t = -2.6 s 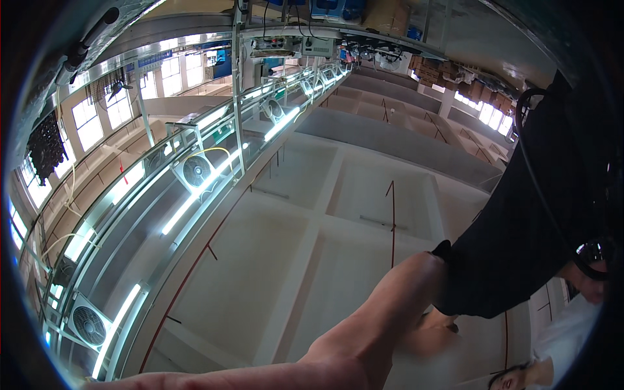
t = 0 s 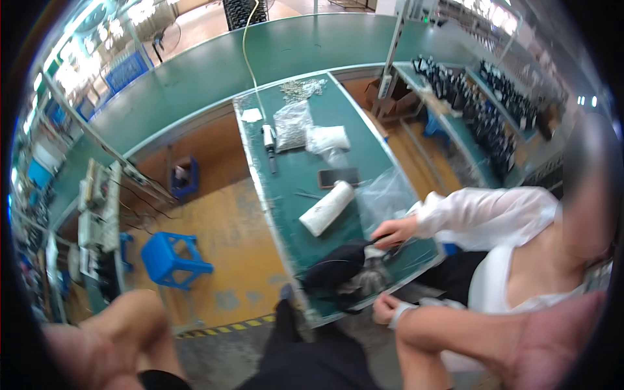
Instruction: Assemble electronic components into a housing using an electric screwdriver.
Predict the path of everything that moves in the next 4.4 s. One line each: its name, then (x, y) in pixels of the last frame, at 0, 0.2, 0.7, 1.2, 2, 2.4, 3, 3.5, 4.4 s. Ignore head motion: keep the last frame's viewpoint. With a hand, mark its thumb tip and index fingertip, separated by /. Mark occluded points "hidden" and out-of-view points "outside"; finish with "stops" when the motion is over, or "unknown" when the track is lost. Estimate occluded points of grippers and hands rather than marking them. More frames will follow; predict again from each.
right hand: (389, 162)/(380, 139) (393, 141)/(380, 101) (540, 336)/(563, 254) (383, 201)/(382, 196) (377, 326)/(382, 322) outside (371, 354)/(357, 365) (329, 369)/(341, 363) (284, 363)/(286, 355)

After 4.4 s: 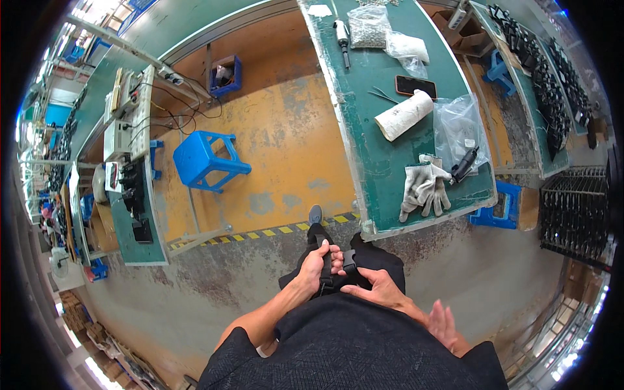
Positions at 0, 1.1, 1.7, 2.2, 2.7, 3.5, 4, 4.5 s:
left hand: (325, 240)/(336, 250) (298, 281)/(317, 276) (218, 311)/(227, 306) (199, 333)/(193, 345) (144, 337)/(143, 341) (135, 326)/(138, 324) (125, 333)/(128, 328) (122, 329)/(125, 325)
right hand: (344, 287)/(343, 276) (329, 321)/(339, 317) (234, 313)/(243, 315) (190, 331)/(196, 332) (161, 319)/(165, 319) (126, 315)/(131, 313) (124, 326)/(125, 324) (118, 320)/(117, 321)

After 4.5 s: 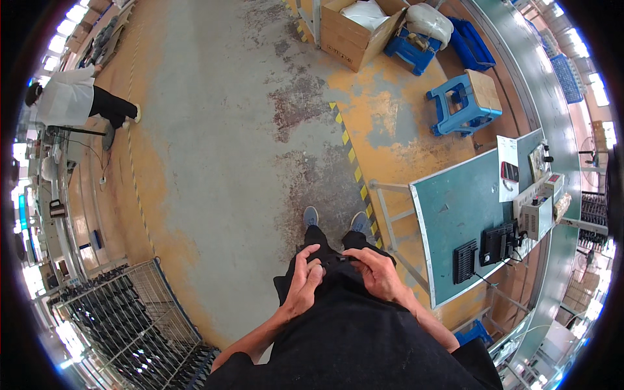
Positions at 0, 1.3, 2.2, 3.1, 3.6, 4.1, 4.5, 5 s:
left hand: (321, 268)/(317, 248) (244, 254)/(253, 262) (203, 160)/(213, 166) (173, 53)/(173, 59) (205, 9)/(205, 14) outside/(206, 0) outside outside
right hand: (355, 265)/(345, 252) (377, 245)/(372, 255) (325, 153)/(328, 163) (255, 73)/(261, 80) (256, 22)/(257, 29) outside outside outside

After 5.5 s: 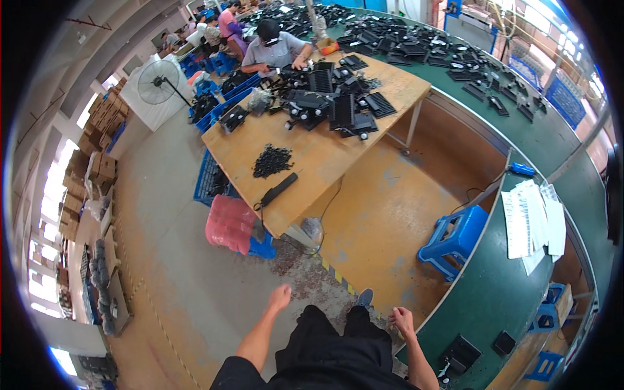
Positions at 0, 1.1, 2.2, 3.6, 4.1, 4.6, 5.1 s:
left hand: (290, 288)/(288, 286) (286, 196)/(282, 182) (235, 226)/(234, 224) (249, 190)/(242, 176) (225, 211)/(222, 202) (208, 315)/(210, 318) (185, 318)/(188, 319)
right hand: (394, 308)/(390, 311) (343, 308)/(342, 310) (291, 231)/(301, 231) (292, 207)/(296, 205) (294, 220)/(301, 217) (285, 333)/(288, 338) (242, 307)/(245, 311)

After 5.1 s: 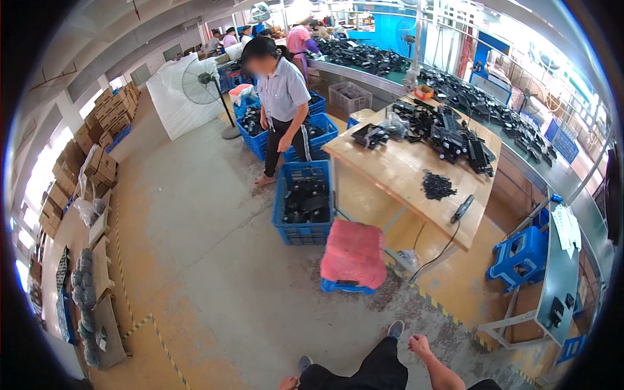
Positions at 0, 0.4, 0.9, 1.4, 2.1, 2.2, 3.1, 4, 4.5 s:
left hand: (299, 375)/(298, 376) (239, 380)/(240, 383) (216, 330)/(217, 333) (203, 299)/(205, 302) (219, 195)/(219, 199) (218, 183)/(218, 188) (259, 125)/(258, 128) (332, 114)/(330, 118) (378, 98)/(380, 100)
right hand: (407, 338)/(405, 342) (343, 365)/(349, 366) (296, 345)/(300, 350) (270, 285)/(273, 291) (261, 246)/(261, 252) (265, 221)/(265, 227) (309, 149)/(314, 154) (355, 122)/(364, 122) (360, 117)/(367, 119)

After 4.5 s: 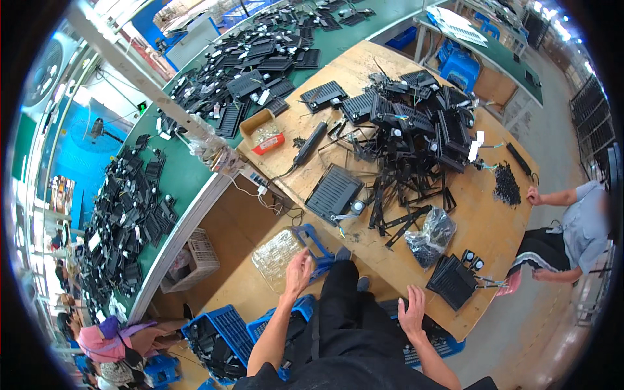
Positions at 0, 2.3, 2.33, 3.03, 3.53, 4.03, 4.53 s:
black corded electric screwdriver: (310, 144) (293, 156) (303, 172) (336, 258) (339, 259) (343, 256) (337, 255)
black finned floodlight housing with sensor: (334, 193) (334, 193) (334, 193) (332, 198) (335, 210) (333, 218) (320, 214)
left hand: (310, 258)/(307, 250) (294, 184)/(291, 161) (295, 195)/(293, 171) (334, 213)/(351, 199) (342, 227)/(353, 213) (337, 214)/(344, 204) (315, 202)/(318, 192)
right hand: (402, 301)/(410, 287) (294, 207)/(313, 198) (294, 209)/(313, 199) (319, 257)/(334, 250) (326, 251)/(339, 247) (332, 247)/(343, 247) (324, 246)/(339, 247)

